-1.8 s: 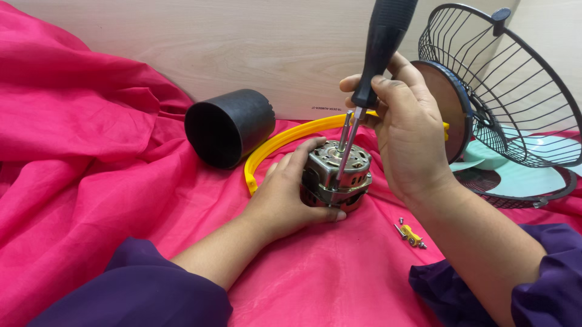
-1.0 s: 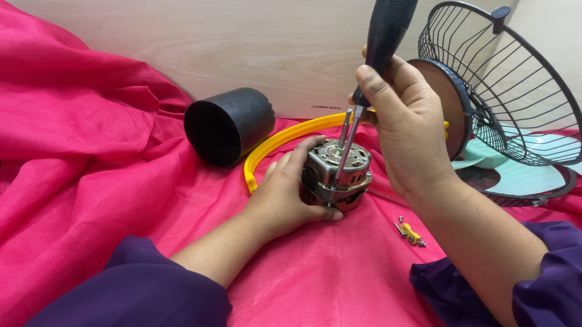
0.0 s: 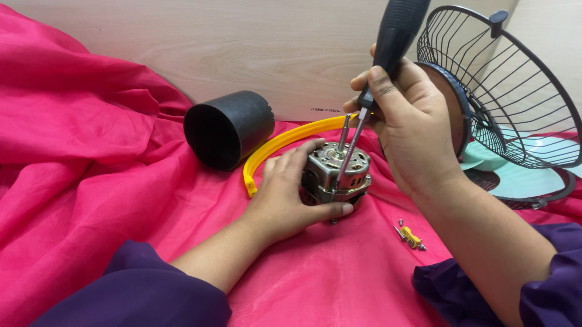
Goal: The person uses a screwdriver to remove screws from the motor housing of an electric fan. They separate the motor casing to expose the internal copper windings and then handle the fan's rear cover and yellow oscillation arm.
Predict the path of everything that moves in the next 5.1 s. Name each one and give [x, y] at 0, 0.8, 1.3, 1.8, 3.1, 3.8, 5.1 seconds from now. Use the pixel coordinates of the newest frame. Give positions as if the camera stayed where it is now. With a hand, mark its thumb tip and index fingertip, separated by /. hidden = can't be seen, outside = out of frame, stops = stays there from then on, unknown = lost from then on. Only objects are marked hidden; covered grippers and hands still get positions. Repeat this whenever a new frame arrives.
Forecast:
black-handled screwdriver: [372, 89] [416, 85] [383, 126] [418, 148] [487, 271] [472, 271] [472, 292]
long silver screw: [336, 191] [349, 173] [359, 158] [368, 144] [400, 223] stops
left hand: [346, 214]/[319, 140] [336, 180]/[329, 168] [336, 119]/[333, 112] [373, 146]/[358, 132] [339, 148]/[325, 139] stops
right hand: [379, 70]/[371, 53] [430, 57]/[419, 54] [349, 135]/[354, 127] [387, 159]/[380, 149] outside/[479, 297] [437, 311]/[415, 275] outside/[419, 314]

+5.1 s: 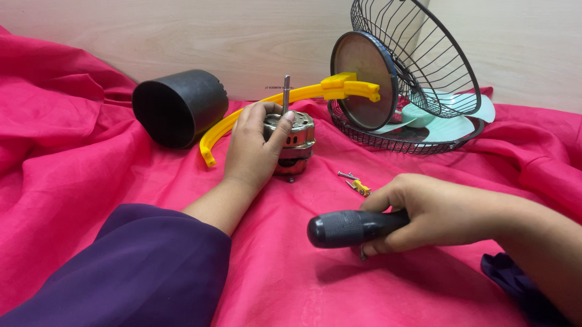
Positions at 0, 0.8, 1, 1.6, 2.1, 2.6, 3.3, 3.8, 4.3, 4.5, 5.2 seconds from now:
black-handled screwdriver: [402, 223] [411, 170] [432, 177] [458, 200] [460, 202] [451, 162] [365, 151] [331, 189] [375, 168] [367, 117] [308, 63]
short silver screw: [363, 253] [371, 195] [372, 185] [372, 185] [372, 185] [372, 185] [372, 185] hidden hidden hidden hidden
long silver screw: hidden [431, 229] [431, 229] [431, 229] [430, 224] hidden hidden hidden hidden [350, 183] [350, 183]
left hand: [290, 117]/[278, 112] [292, 118]/[279, 113] [291, 118]/[279, 113] [292, 118]/[279, 113] [291, 119]/[278, 114] [313, 139]/[279, 114] [305, 159]/[266, 106] [298, 163]/[270, 109] [303, 160]/[264, 107] [301, 162]/[267, 107] [304, 166]/[268, 108]
right hand: [377, 256]/[365, 249] [379, 182]/[386, 186] [395, 205]/[394, 195] [442, 237]/[434, 222] [441, 236]/[442, 221] [420, 191]/[430, 183] [336, 169]/[339, 162] [317, 204]/[291, 184] [349, 184]/[345, 167] [337, 128]/[334, 119] [300, 51]/[304, 21]

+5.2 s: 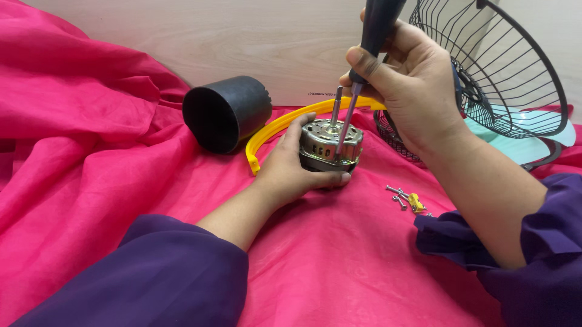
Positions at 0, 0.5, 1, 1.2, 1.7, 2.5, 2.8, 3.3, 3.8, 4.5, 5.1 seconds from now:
black-handled screwdriver: [362, 68] [386, 71] [395, 72] [387, 70] [366, 68] [373, 68] [363, 70] [360, 73] [401, 72] [376, 75] [413, 81]
right hand: [355, 54]/[361, 20] [389, 54]/[390, 22] [403, 52]/[398, 28] [396, 53]/[392, 17] [384, 56]/[377, 30] [379, 60]/[374, 56] [385, 58]/[354, 52] [369, 67]/[367, 58] [408, 60]/[399, 60] [406, 60]/[388, 58] [431, 63]/[377, 102]

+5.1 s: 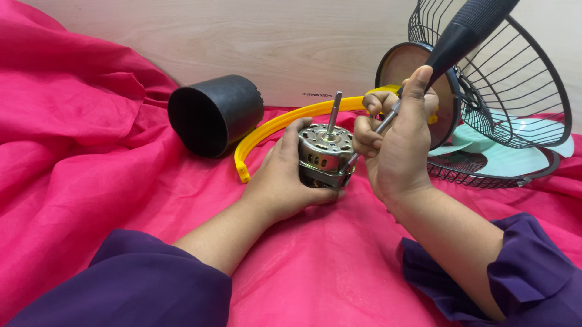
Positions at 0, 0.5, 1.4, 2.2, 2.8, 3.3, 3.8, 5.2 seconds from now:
black-handled screwdriver: [412, 88] [372, 75] [385, 86] [376, 74] [374, 75] [375, 74] [374, 72] [365, 74]
left hand: [340, 197]/[304, 117] [340, 198]/[303, 120] [339, 198]/[302, 120] [338, 196]/[299, 119] [340, 197]/[301, 118] [337, 192]/[308, 127] stops
right hand: [431, 70]/[375, 108] [398, 59]/[377, 48] [383, 60]/[369, 47] [389, 58]/[371, 38] [375, 66]/[365, 42] [381, 65]/[371, 40] [381, 64]/[371, 41] [384, 76]/[368, 51]

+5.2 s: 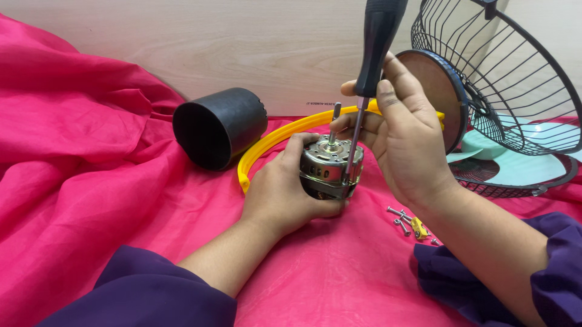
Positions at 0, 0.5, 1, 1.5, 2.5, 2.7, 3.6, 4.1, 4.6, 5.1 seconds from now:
right hand: [388, 85]/[371, 60] [386, 79]/[371, 57] [382, 80]/[372, 53] [374, 82]/[371, 53] [387, 84]/[378, 58] [371, 86]/[363, 60] [371, 87]/[361, 65] [372, 86]/[368, 52] [379, 86]/[367, 57] [388, 88]/[376, 69]

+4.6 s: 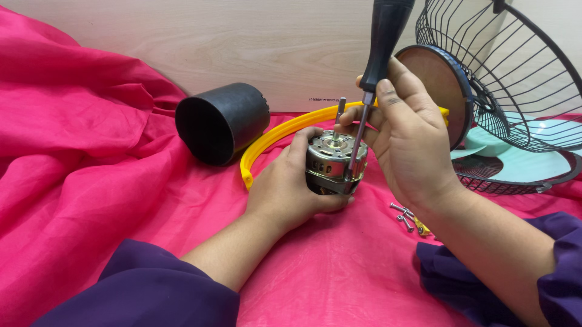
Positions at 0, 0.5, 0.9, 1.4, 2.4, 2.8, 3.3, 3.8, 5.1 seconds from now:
right hand: [385, 80]/[373, 50] [394, 82]/[381, 63] [390, 81]/[377, 59] [386, 79]/[375, 56] [380, 79]/[372, 52] [376, 84]/[383, 60] [385, 79]/[372, 60] [392, 76]/[388, 59] [387, 75]/[377, 53]

